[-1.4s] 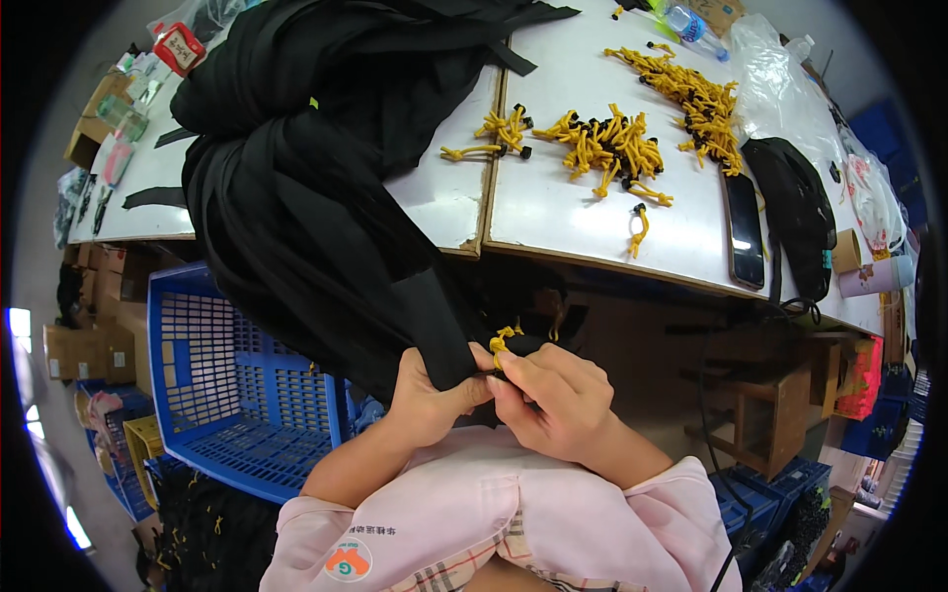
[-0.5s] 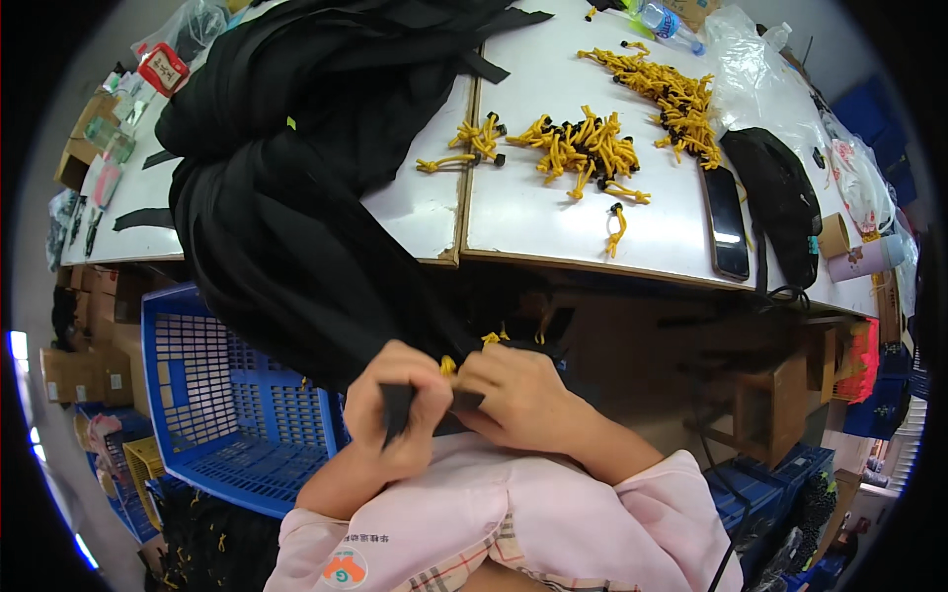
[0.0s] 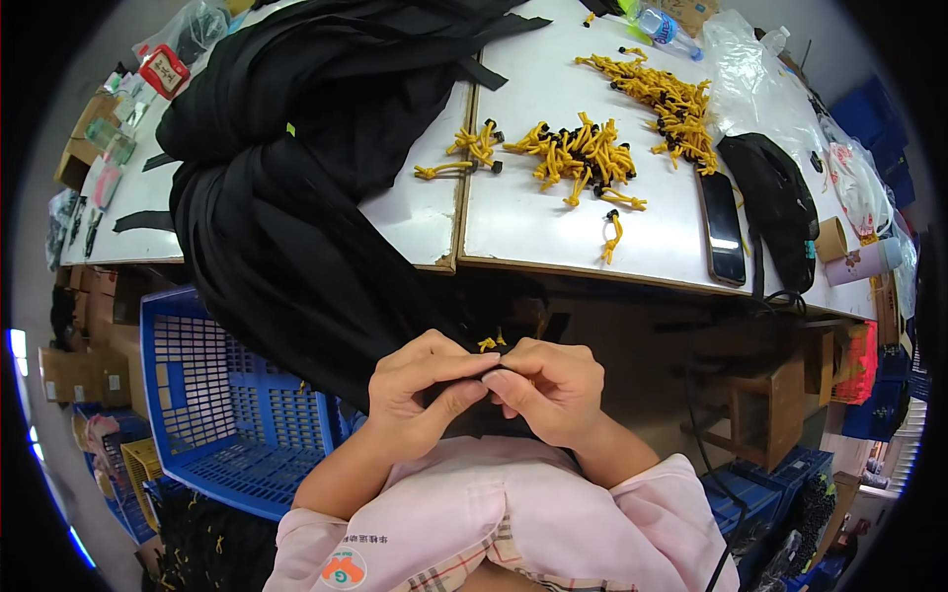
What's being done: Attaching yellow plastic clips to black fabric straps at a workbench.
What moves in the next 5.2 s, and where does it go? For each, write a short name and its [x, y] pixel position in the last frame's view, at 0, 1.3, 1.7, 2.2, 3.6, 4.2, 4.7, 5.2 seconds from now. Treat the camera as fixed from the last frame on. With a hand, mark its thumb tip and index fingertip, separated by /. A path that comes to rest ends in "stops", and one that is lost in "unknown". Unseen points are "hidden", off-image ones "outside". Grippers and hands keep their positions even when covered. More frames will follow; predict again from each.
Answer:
bunch of black zipper straps: [355, 86] [355, 86] [355, 86] [355, 86] [330, 74] [353, 86] [369, 13] outside
black zipper strap: [471, 379] [449, 337] [464, 333] [458, 341] hidden hidden hidden hidden
left hand: [489, 394]/[488, 355] [459, 329]/[458, 313] [456, 342]/[445, 306] [456, 347]/[460, 319] [262, 101]/[235, 72] unknown
right hand: [493, 379]/[492, 377] [484, 319]/[483, 299] [470, 347]/[476, 330] [469, 342]/[475, 346] [316, 30]/[315, 60] [387, 41]/[371, 58] outside unknown

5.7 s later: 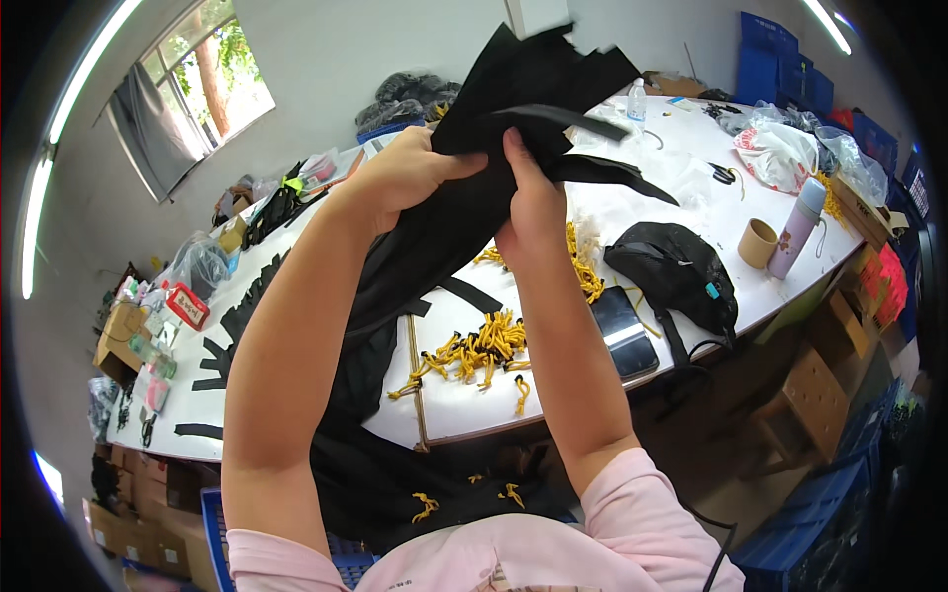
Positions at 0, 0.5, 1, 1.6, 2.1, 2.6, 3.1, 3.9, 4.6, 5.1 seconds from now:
bunch of black zipper straps: [481, 178] [490, 200] [401, 350] [389, 454] [448, 456] [391, 455] [380, 469] [373, 463] [373, 474] [429, 514]
left hand: [497, 169]/[486, 170] [506, 225]/[495, 220] [423, 367]/[445, 351] [378, 457]/[401, 443] [453, 447]/[455, 456] [436, 496]/[452, 484] [425, 512]/[424, 485] [425, 490]/[432, 488] [430, 493]/[430, 488] [439, 504]/[433, 499]
right hand: [511, 132]/[507, 121] [523, 149]/[527, 136] [492, 333]/[505, 302] [433, 417]/[421, 407] [442, 518]/[424, 525] [424, 435]/[421, 411] [412, 508]/[407, 501] [424, 470]/[409, 444] [434, 489]/[436, 493] [453, 435]/[432, 421]

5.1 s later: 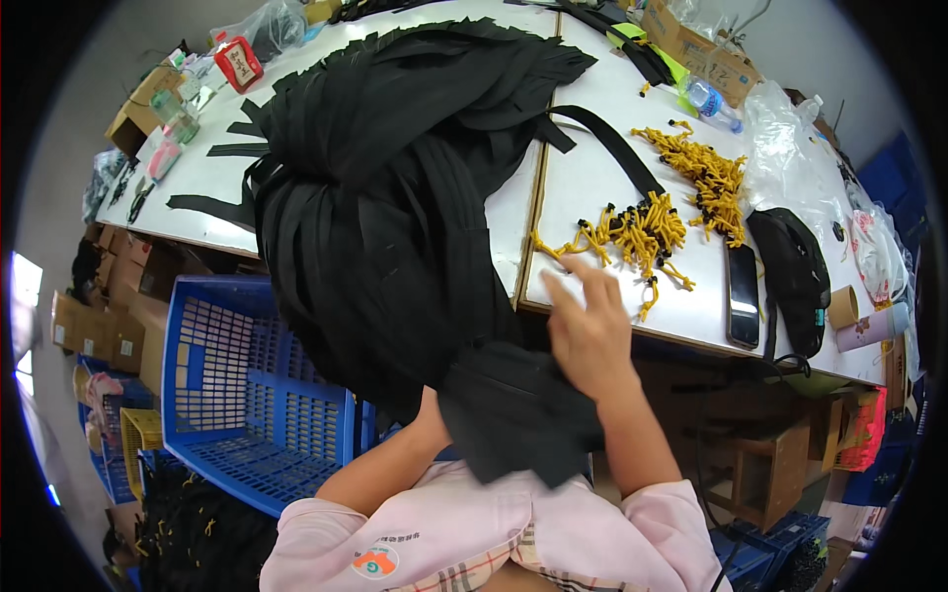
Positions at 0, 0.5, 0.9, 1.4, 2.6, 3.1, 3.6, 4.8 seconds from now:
bunch of black zipper straps: [496, 400] [449, 319] [445, 328] [437, 326] [450, 341] [444, 366] [433, 358] [455, 321]
yellow cord zipper pull: [551, 250] [528, 319] [524, 341] hidden hidden hidden hidden hidden
left hand: [503, 387]/[499, 377] [523, 369]/[516, 354] [522, 379]/[515, 365] [514, 383]/[517, 360] [524, 398]/[520, 377] [530, 405]/[525, 386] [520, 413]/[521, 398] [513, 389]/[517, 368]
right hand: [566, 307]/[557, 278] [542, 363]/[545, 345] [541, 377]/[541, 359] [540, 386]/[544, 387] [535, 391]/[536, 377] [538, 401]/[542, 386] [533, 400]/[536, 384] [510, 386]/[525, 346]

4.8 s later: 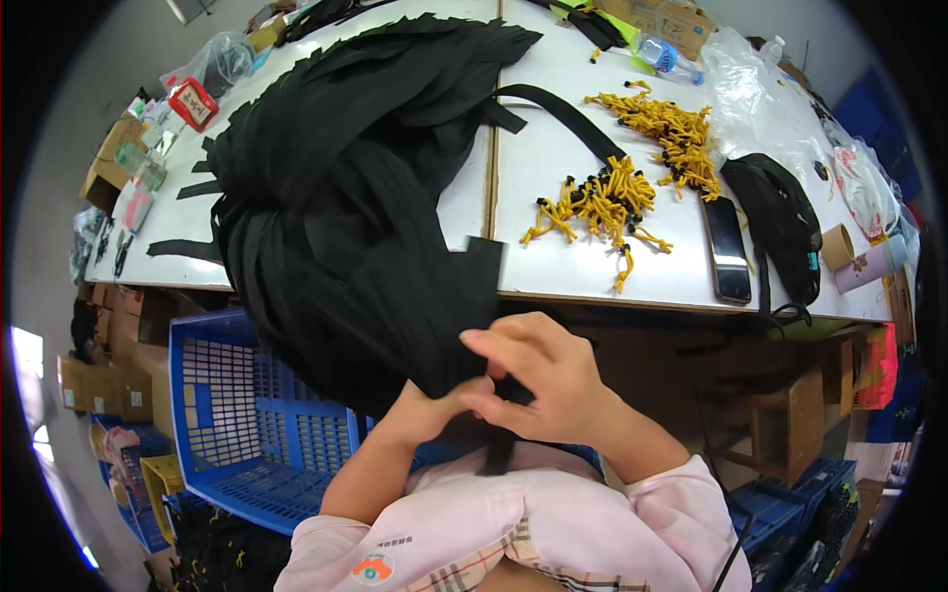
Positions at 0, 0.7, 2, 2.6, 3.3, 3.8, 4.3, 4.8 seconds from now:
bunch of black zipper straps: [415, 326] [394, 339] [383, 333] [388, 322] [401, 321] [407, 322] [414, 333] [389, 332]
yellow cord zipper pull: hidden hidden hidden hidden hidden [491, 320] [493, 328] [497, 346]
left hand: [485, 384]/[486, 361] [477, 369]/[475, 356] [464, 385]/[447, 349] [472, 372]/[460, 350] [489, 358]/[479, 343] [497, 362]/[491, 349] [496, 368]/[490, 355] [477, 362]/[476, 339]
right hand: [474, 383]/[478, 341] [489, 368]/[492, 371] outside outside/[406, 586] [597, 210]/[604, 205] [505, 351]/[507, 339] [509, 357]/[506, 348] [503, 369]/[503, 361]

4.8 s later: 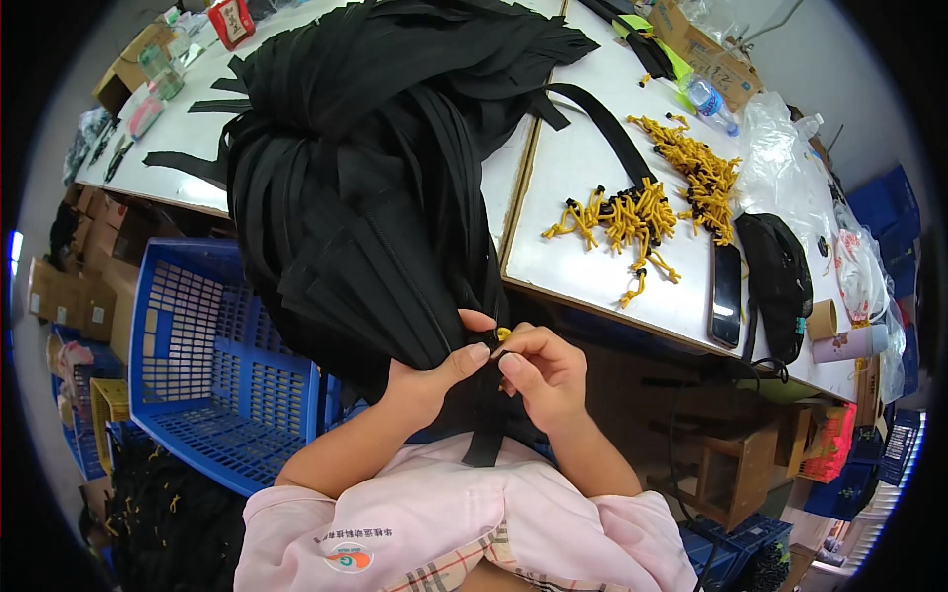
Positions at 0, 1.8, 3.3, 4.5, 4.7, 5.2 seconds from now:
bunch of black zipper straps: [393, 296] [428, 320] [447, 309] [405, 323] [389, 343] [408, 288]
left hand: [480, 346]/[481, 322] [471, 400]/[488, 377] [485, 365]/[490, 367] [488, 358]/[490, 357] [482, 344]/[481, 339] [479, 323]/[478, 320]
right hand: [504, 359]/[505, 351] [483, 360]/[481, 335] [519, 325]/[535, 286] [490, 357]/[492, 366] [499, 341]/[489, 345] [566, 203]/[589, 208]

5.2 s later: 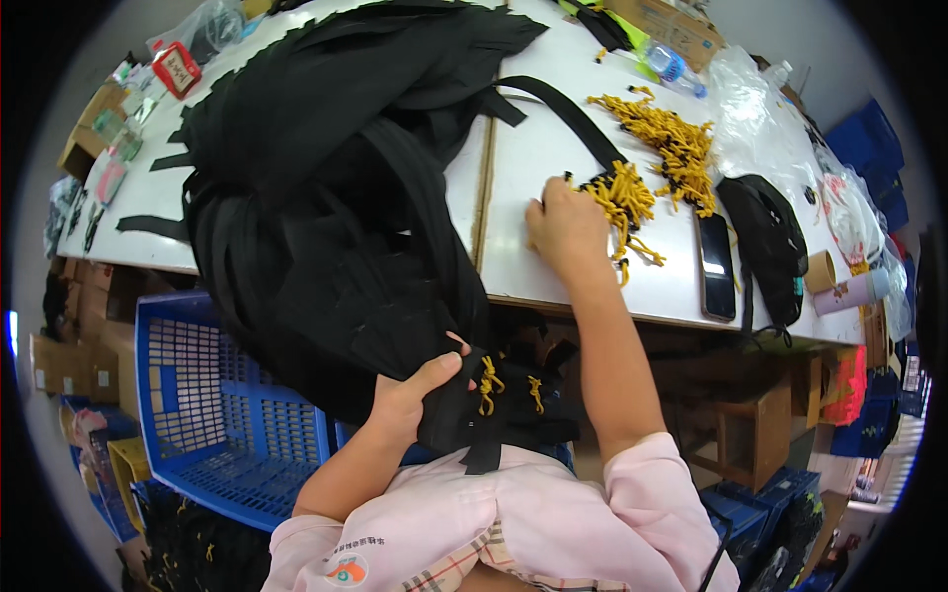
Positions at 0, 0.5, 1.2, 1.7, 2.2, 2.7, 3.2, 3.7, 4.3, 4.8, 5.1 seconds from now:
bunch of black zipper straps: [378, 326] [394, 365] [372, 363] [390, 393] [388, 352] [407, 352] [395, 391] [433, 313] [426, 336] [386, 363] [393, 373]
yellow cord zipper pull: hidden [489, 325] [476, 355] [484, 362] [485, 364] [486, 379] hidden hidden hidden hidden hidden
yellow cord zipper pull: hidden [516, 236] [516, 236] [516, 236] [516, 236] [516, 236] [516, 236] [523, 246] [490, 313] [497, 333] [494, 338]
left hand: [454, 349]/[454, 344] [478, 367]/[485, 361] [459, 376]/[454, 352] [475, 381]/[473, 367] [463, 363]/[461, 367] [447, 390]/[471, 364] [474, 369]/[470, 352] [473, 352]/[468, 346] [477, 361]/[477, 342] [469, 363]/[464, 339] [479, 377]/[483, 348]
right hand: [529, 201]/[554, 202] [493, 365]/[485, 341] [483, 376]/[486, 374] [485, 389]/[489, 392] [479, 434]/[491, 416] [500, 379]/[503, 362] [486, 367]/[483, 366] [524, 191]/[531, 189] [483, 351]/[493, 340] [487, 370]/[492, 360] [489, 372]/[496, 373]

